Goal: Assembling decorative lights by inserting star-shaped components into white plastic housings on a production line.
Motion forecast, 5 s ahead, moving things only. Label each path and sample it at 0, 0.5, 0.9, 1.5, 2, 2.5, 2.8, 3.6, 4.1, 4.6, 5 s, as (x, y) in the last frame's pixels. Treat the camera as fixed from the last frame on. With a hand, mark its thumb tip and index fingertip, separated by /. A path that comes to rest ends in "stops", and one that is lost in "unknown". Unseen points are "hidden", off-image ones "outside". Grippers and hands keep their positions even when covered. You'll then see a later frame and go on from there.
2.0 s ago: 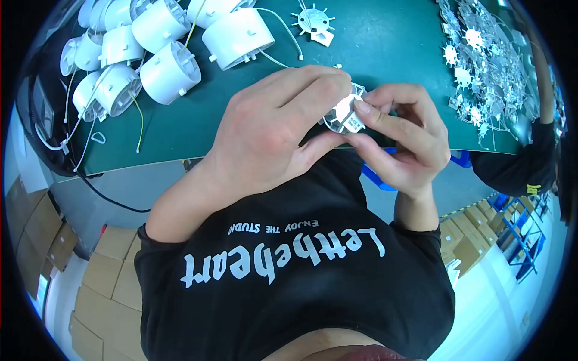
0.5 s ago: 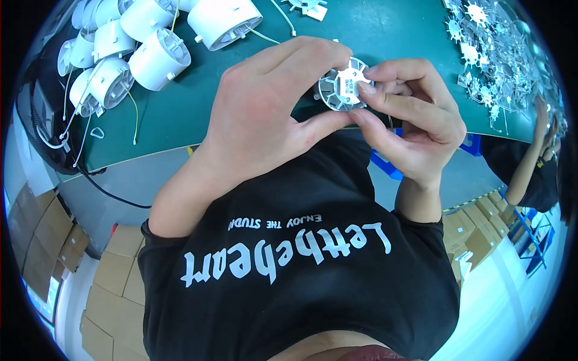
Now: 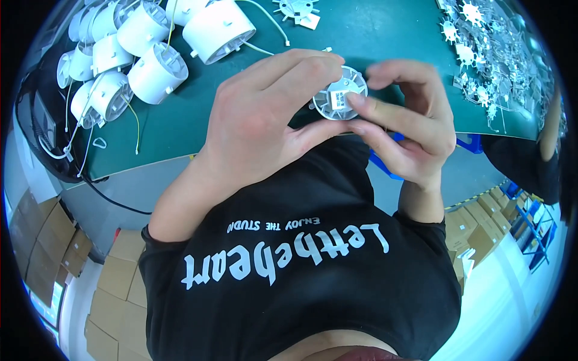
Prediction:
white cylindrical plastic housing: (340, 93) (376, 79) hidden hidden hidden hidden hidden hidden hidden hidden hidden
star-shaped light board with wire: (342, 92) (380, 106) hidden hidden hidden hidden hidden hidden hidden hidden hidden
white cylindrical plastic housing: hidden hidden outside outside outside hidden (327, 111) (315, 102) (329, 102) (305, 111) (305, 111)
star-shaped light board with wire: (297, 8) (297, 8) (297, 8) (297, 8) (297, 8) (297, 8) (297, 8) (297, 8) (302, 5) (376, 22) (345, 85)
left hand: (337, 118)/(335, 78) (367, 140)/(362, 48) (358, 132)/(366, 76) (336, 134)/(346, 106) (336, 120)/(341, 90) (320, 109)/(327, 81) (330, 122)/(307, 41) (312, 122)/(329, 63) (332, 120)/(328, 73) (394, 132)/outside (355, 128)/(365, 34)
right hand: (355, 121)/(354, 93) (390, 130)/(391, 48) unknown

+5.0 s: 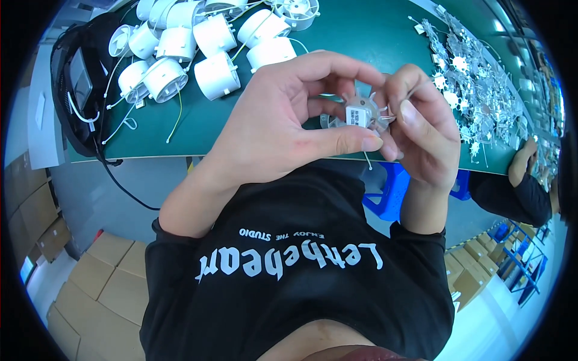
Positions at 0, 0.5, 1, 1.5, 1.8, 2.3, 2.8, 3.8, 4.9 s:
white cylindrical plastic housing: (334, 119) (343, 124) (350, 127) (350, 127) (349, 128) (350, 128) (350, 127) hidden hidden
star-shaped light board with wire: (363, 110) (368, 129) (365, 122) (354, 123) (353, 125) (353, 124) (353, 127) hidden hidden
white cylindrical plastic housing: (272, 56) (272, 56) (272, 56) (272, 56) (272, 56) (272, 56) (272, 56) (272, 56) (340, 134)
left hand: (363, 146)/(376, 81) (353, 156)/(359, 99) (337, 148)/(364, 93) (345, 152)/(345, 109) (347, 153)/(346, 113) (345, 150)/(350, 113) (345, 151)/(349, 114) (304, 106)/(308, 62) (345, 151)/(358, 99)
right hand: (409, 107)/(391, 106) (362, 159)/(380, 136) (360, 149)/(371, 124) (348, 149)/(361, 123) (346, 153)/(358, 129) (348, 156)/(355, 133) (380, 145)/(378, 125) unknown

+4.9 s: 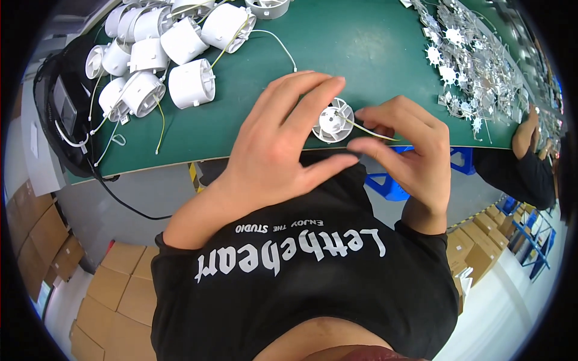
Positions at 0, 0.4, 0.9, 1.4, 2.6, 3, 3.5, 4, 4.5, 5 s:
white cylindrical plastic housing: (331, 120) (324, 114) (334, 104) (338, 89) (338, 89) (337, 89) (337, 90) (339, 90) (336, 88) (363, 72)
star-shaped light board with wire: outside outside (420, 2) (368, 50) (373, 85) (342, 85) (338, 83) (338, 83) (339, 85) (377, 83)
left hand: (339, 138)/(346, 81) (326, 136)/(347, 105) (334, 132)/(356, 107) (372, 109)/(348, 24) (348, 107)/(353, 44) (336, 117)/(330, 67) (335, 119)/(329, 75) (336, 119)/(336, 77) (335, 118)/(330, 78) (361, 108)/(346, 58)
right hand: (360, 140)/(367, 125) (372, 92)/(373, 84) outside (445, 6)/outside (376, 115)/(391, 83) (349, 115)/(356, 84) (346, 118)/(354, 83) (351, 118)/(353, 91) (377, 104)/(376, 80) (383, 97)/(369, 53)

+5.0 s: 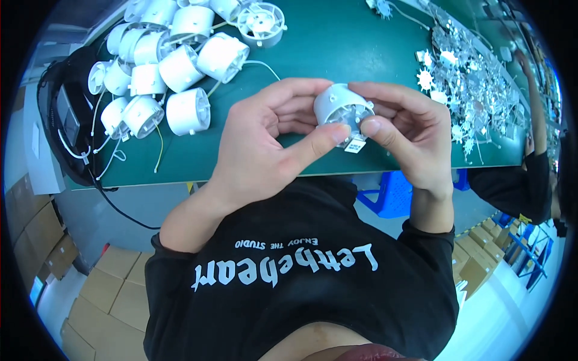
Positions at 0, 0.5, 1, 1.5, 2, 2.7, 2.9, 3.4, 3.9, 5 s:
white cylindrical plastic housing: (342, 108) outside hidden (479, 14) stops
star-shaped light board with wire: (350, 125) outside hidden hidden hidden hidden hidden hidden hidden hidden
white cylindrical plastic housing: (261, 24) (261, 24) (261, 24) (258, 33) (256, 21) (319, 117) (315, 114) (311, 118) (298, 132) (317, 122)
star-shaped light board with wire: (382, 8) (382, 8) (382, 8) (382, 8) (382, 8) (382, 8) (382, 8) (382, 8) (361, 1) (333, 114)
left hand: (340, 143)/(330, 91) (327, 153)/(333, 126) (334, 154)/(333, 134) (336, 150)/(337, 136) (327, 142)/(327, 130) (323, 135)/(317, 105) (319, 134)/(313, 103) (319, 136)/(337, 122) (314, 168)/(312, 78) (322, 137)/(317, 92)

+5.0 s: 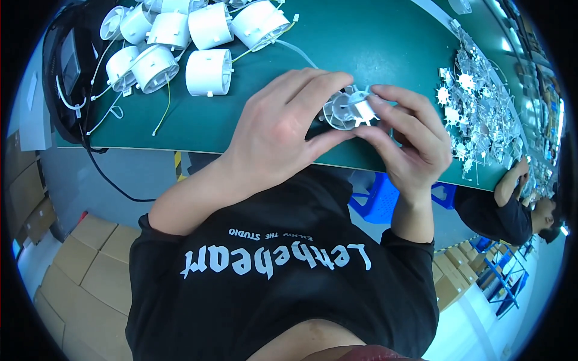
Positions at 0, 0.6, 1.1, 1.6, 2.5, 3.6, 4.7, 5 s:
white cylindrical plastic housing: (343, 110) (344, 117) (344, 117) (343, 115) outside hidden hidden hidden
star-shaped light board with wire: (360, 106) (348, 114) (348, 114) (346, 115) outside hidden hidden hidden
white cylindrical plastic housing: (260, 24) (260, 24) (260, 24) (260, 24) (260, 24) (343, 112) (334, 99) (332, 98)
left hand: (343, 127)/(352, 80) (340, 134)/(348, 97) (337, 138)/(349, 99) (335, 139)/(343, 100) (312, 102)/(320, 43) (317, 133)/(327, 84) (319, 121)/(351, 78) (322, 119)/(345, 74)
right hand: (356, 129)/(373, 97) (345, 141)/(353, 116) (351, 138)/(350, 118) (367, 130)/(373, 114) outside (339, 145)/(345, 90) (413, 127)/(432, 119) (436, 136)/(447, 137)

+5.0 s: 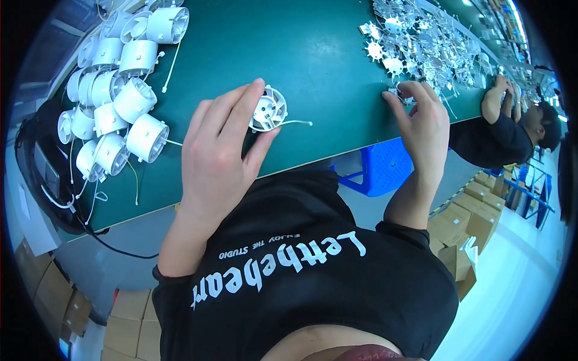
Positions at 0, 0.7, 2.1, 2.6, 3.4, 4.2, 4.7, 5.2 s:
star-shaped light board with wire: (401, 94) (409, 84) (249, 49) (268, 100) (306, 129) (287, 116) (289, 106) (285, 110)
left hand: (267, 131)/(263, 84) (273, 127)/(261, 85) (232, 44)/(250, 31) (255, 100)/(253, 62) (265, 128)/(283, 103) (271, 136)/(269, 110) (273, 135)/(269, 102) (272, 135)/(271, 109)
right hand: (390, 93)/(403, 88) (402, 67)/(406, 71) (291, 96)/(285, 65) (342, 186)/(334, 175) (296, 153)/(299, 119) (290, 142)/(294, 110) (288, 129)/(299, 97) (277, 139)/(290, 107)

